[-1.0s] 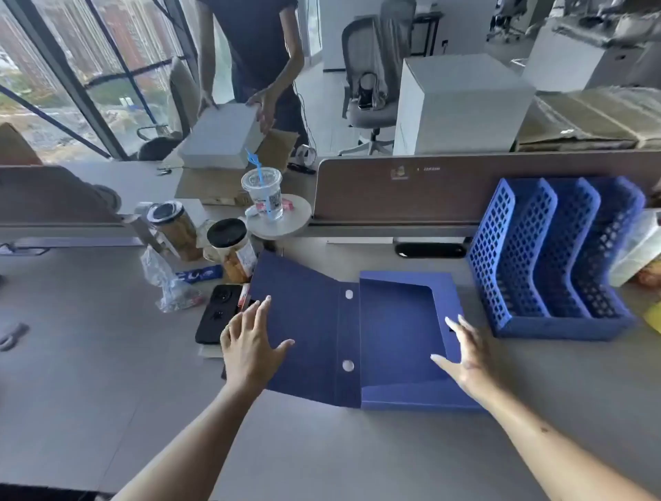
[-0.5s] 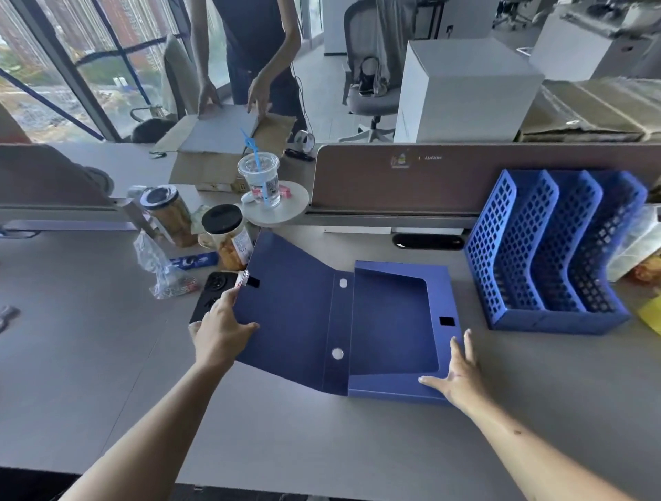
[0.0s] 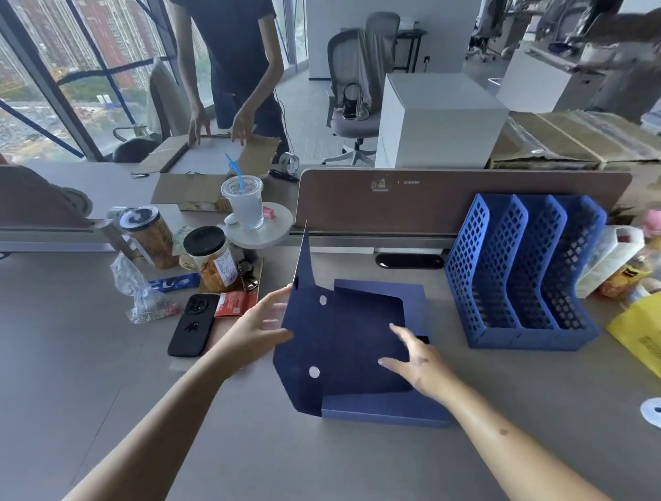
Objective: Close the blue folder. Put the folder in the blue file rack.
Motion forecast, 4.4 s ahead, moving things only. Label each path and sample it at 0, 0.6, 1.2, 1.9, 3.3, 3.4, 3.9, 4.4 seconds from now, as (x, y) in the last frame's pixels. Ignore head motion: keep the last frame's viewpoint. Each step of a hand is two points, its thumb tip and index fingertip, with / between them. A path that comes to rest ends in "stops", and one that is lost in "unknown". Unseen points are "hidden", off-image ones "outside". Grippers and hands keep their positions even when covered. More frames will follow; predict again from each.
blue box folder: (356, 346) (371, 341) (380, 346) (386, 353) (382, 347) (386, 336) (469, 290) (576, 291)
left hand: (291, 334)/(299, 287) (354, 349)/(344, 316) (380, 360)/(352, 318) (385, 363)/(362, 321) (373, 357)/(343, 306) (374, 350)/(346, 297) (440, 320)/(410, 256) (568, 259)/(516, 212)
right hand: (379, 359)/(389, 323) (401, 335)/(401, 300) (414, 373)/(432, 338) (421, 376)/(440, 346) (431, 338)/(439, 336) (438, 330)/(442, 326) (524, 287)/(556, 253) (607, 290)/(652, 267)

